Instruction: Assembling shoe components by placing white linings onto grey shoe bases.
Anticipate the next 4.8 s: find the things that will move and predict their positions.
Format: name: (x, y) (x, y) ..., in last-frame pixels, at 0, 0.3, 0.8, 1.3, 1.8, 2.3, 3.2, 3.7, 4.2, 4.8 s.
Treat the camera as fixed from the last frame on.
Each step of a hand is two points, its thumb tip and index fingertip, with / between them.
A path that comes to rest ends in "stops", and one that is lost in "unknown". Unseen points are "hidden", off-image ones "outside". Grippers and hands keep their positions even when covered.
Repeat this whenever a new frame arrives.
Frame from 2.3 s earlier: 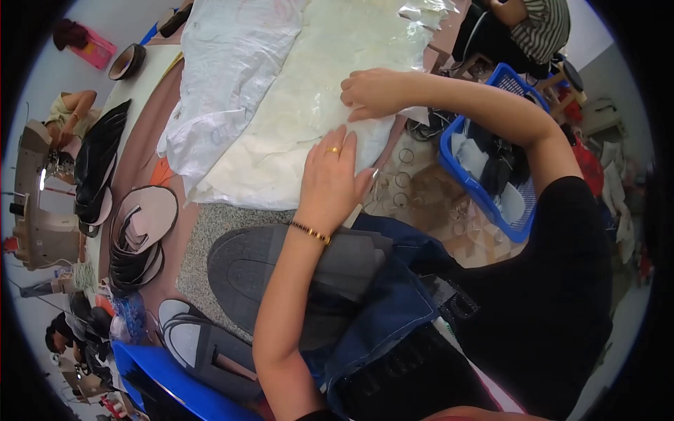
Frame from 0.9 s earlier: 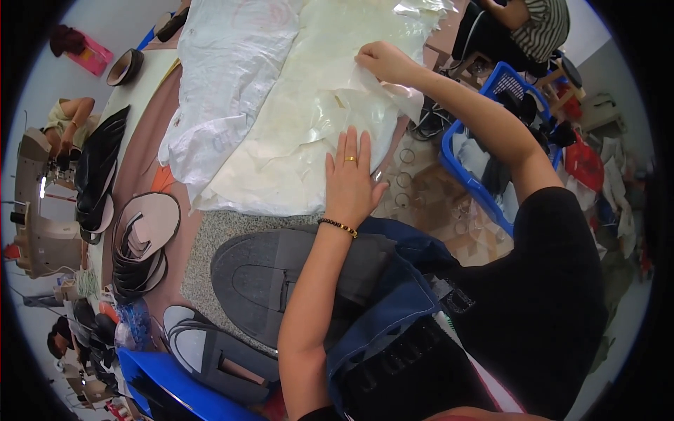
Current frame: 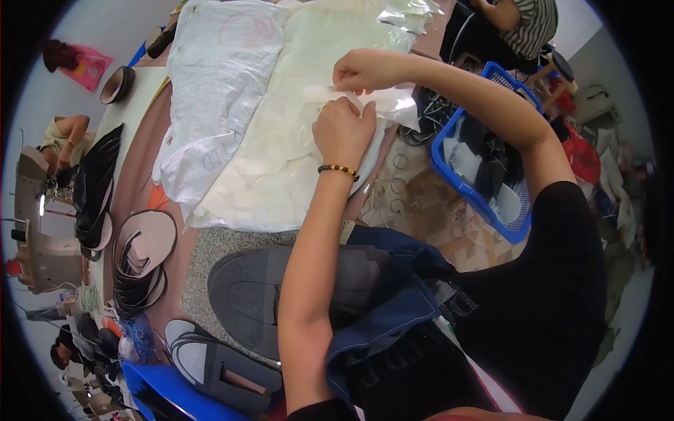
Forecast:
white half-round lining: (329, 95) (341, 114) (348, 117) (320, 66) (191, 78) (251, 291) (240, 289) (241, 288) (241, 286) (232, 303)
grey shoe upper: (269, 295) (269, 295) (269, 295) (269, 295) (269, 295) (269, 295) (269, 295) (269, 295) (269, 295) (284, 309)
translucent plastic sheet: (379, 105) (379, 120) (366, 132) (372, 106) (344, 101) stops
left hand: (372, 105)/(354, 120) (365, 117)/(355, 128) (358, 120)/(356, 130) (366, 129)/(360, 139) (292, 132)/(261, 131) (262, 324)/(243, 303) (239, 312)/(236, 310) (235, 310)/(234, 306) (257, 336)/(245, 327) (252, 328)/(221, 333)
right hand: (340, 85)/(346, 88) (362, 108)/(357, 103) (371, 119)/(370, 113) (343, 42)/(343, 37) (223, 30)/(221, 24) (258, 278)/(265, 263) (239, 270)/(236, 267) (239, 269)/(236, 266) (250, 258)/(242, 256) (243, 279)/(232, 263)

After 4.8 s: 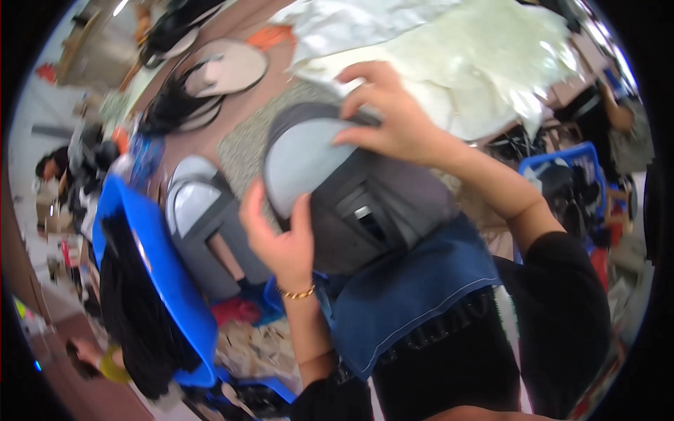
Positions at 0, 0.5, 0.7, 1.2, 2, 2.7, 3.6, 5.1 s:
white half-round lining: (302, 158) (244, 211) (236, 210) (192, 191) stops
white half-round lining: hidden hidden hidden hidden (491, 88) (500, 100) (328, 163) (299, 156)
grey shoe upper: (345, 198) (309, 234) (306, 235) (217, 233) stops
translucent plastic sheet: (500, 63) (500, 63) (500, 63) (500, 63) (498, 101) (474, 101) (483, 73) (483, 73)
left hand: (301, 198)/(264, 184) (254, 229)/(228, 212) (249, 218)/(222, 195) (137, 225)/(118, 214) (497, 73)/(492, 72) (490, 73)/(489, 82) (305, 186)/(290, 176) (264, 196)/(259, 183)
right hand: (343, 137)/(350, 112) (335, 203)/(341, 178) (333, 198)/(328, 169) (502, 74)/(504, 70) (505, 84)/(508, 82) (525, 112)/(528, 110) (364, 152)/(364, 141) (351, 144)/(340, 137)

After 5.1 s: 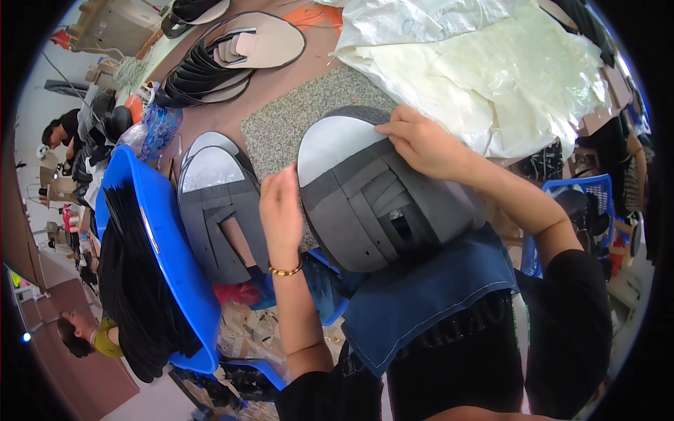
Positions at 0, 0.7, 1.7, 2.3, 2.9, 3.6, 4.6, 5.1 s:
white half-round lining: (333, 144) (159, 187) (198, 174) stops
white half-round lining: hidden hidden hidden hidden hidden (477, 92) (357, 146) (341, 134)
grey shoe upper: (369, 195) (211, 233) (225, 215) stops
white woven sack: (411, 19) (411, 19) (411, 19) outside outside outside (397, 15) (397, 15)
left hand: (293, 182)/(289, 167) (129, 218)/(131, 207) (429, 48)/(431, 35) (426, 23)/(412, 15) (406, 6)/(392, 11) (409, 8)/(392, 8) (341, 170)/(326, 158) (326, 156)/(315, 152)
right hand: (395, 141)/(383, 131) (448, 140)/(435, 120) (461, 56)/(467, 54) (462, 50)/(461, 38) (471, 65)/(457, 48) (502, 92)/(500, 78) (374, 130)/(368, 118) (357, 120)/(356, 113)

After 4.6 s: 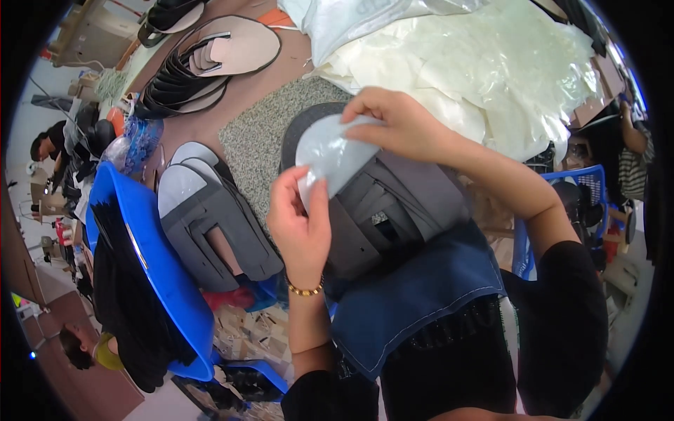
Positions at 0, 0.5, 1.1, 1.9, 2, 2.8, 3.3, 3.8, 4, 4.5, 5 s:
white half-round lining: (335, 154) (318, 140) (322, 143) (335, 139) (332, 137) (335, 167) (291, 239) (180, 183) stops
grey shoe upper: (371, 205) (371, 205) (371, 205) (373, 200) (366, 195) (376, 221) (320, 296) (211, 224) (216, 221) (214, 215) (214, 215)
white woven sack: (363, 16) (363, 16) (363, 16) (363, 16) (363, 16) (363, 16) (363, 16) (363, 16) (363, 16) (363, 16) outside
small white scrap: hidden hidden hidden hidden hidden hidden (193, 284) (200, 320) (226, 271) (280, 194) hidden
left hand: (320, 179)/(304, 168) (305, 164)/(294, 159) (297, 184)/(293, 171) (309, 168)/(281, 153) (315, 171)/(291, 156) (305, 169)/(297, 158) (191, 286)/(195, 281) (201, 332)/(199, 322) (223, 281)/(224, 273) (266, 194)/(272, 185) (392, 37)/(396, 36)
right hand: (352, 137)/(345, 124) (336, 124)/(334, 117) (360, 133)/(354, 122) (361, 125)/(361, 85) (340, 139)/(324, 100) (344, 161)/(286, 136) (299, 213)/(256, 148) (166, 178)/(154, 151) (206, 172)/(197, 154) (435, 34)/(432, 26) (415, 11)/outside

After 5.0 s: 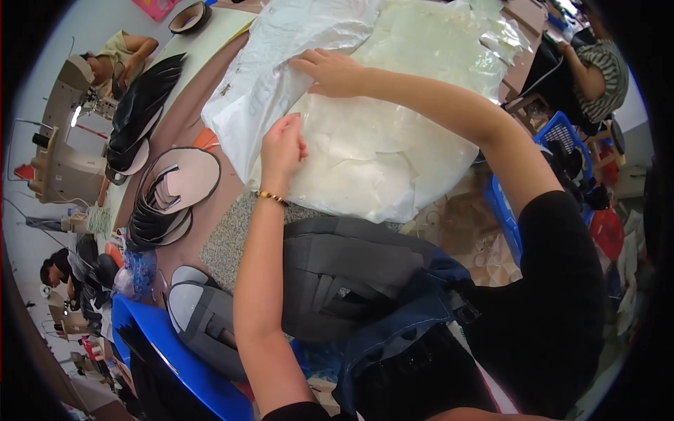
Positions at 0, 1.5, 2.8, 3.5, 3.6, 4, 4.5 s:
left hand: (297, 125)/(303, 119) (305, 154)/(301, 161) (339, 134)/(326, 137) (363, 162)/(366, 160) (365, 166)/(368, 162) (364, 182)/(372, 170) (336, 146)/(330, 141)
right hand: (313, 83)/(291, 64) (377, 125)/(381, 115) (366, 110)/(376, 105) (356, 118)/(375, 104) (356, 118)/(375, 104) (355, 120)/(373, 106) (379, 119)/(378, 106)

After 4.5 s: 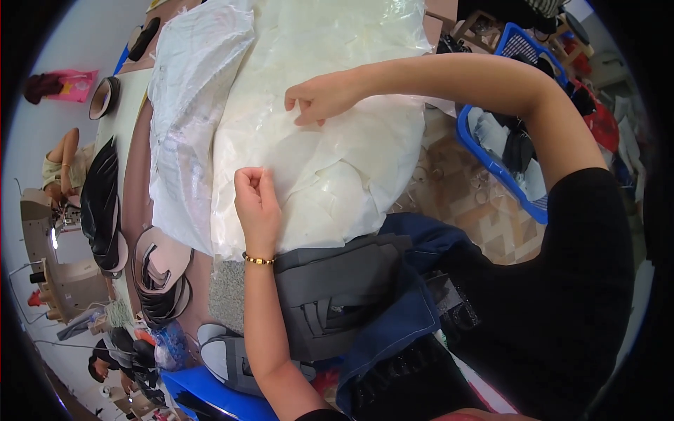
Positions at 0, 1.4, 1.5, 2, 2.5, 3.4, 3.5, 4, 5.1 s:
white half-round lining: (291, 156) (336, 155) (334, 141) (311, 112) (303, 146) (324, 140) (326, 141) (318, 165) (277, 336)
left hand: (271, 176)/(263, 174) (321, 170)/(307, 142) (324, 173)/(310, 145) (332, 129)/(311, 127) (260, 149)/(246, 148) (307, 144)/(310, 138) (310, 151)/(315, 145) (304, 187)/(316, 171) (297, 350)/(266, 349)
right hand: (301, 130)/(298, 111) (357, 137)/(339, 142) (365, 129)/(347, 130) (317, 104)/(302, 99) (344, 123)/(331, 113) (331, 124)/(333, 118) (331, 126)/(334, 120) (331, 126)/(335, 119) (277, 314)/(271, 317)

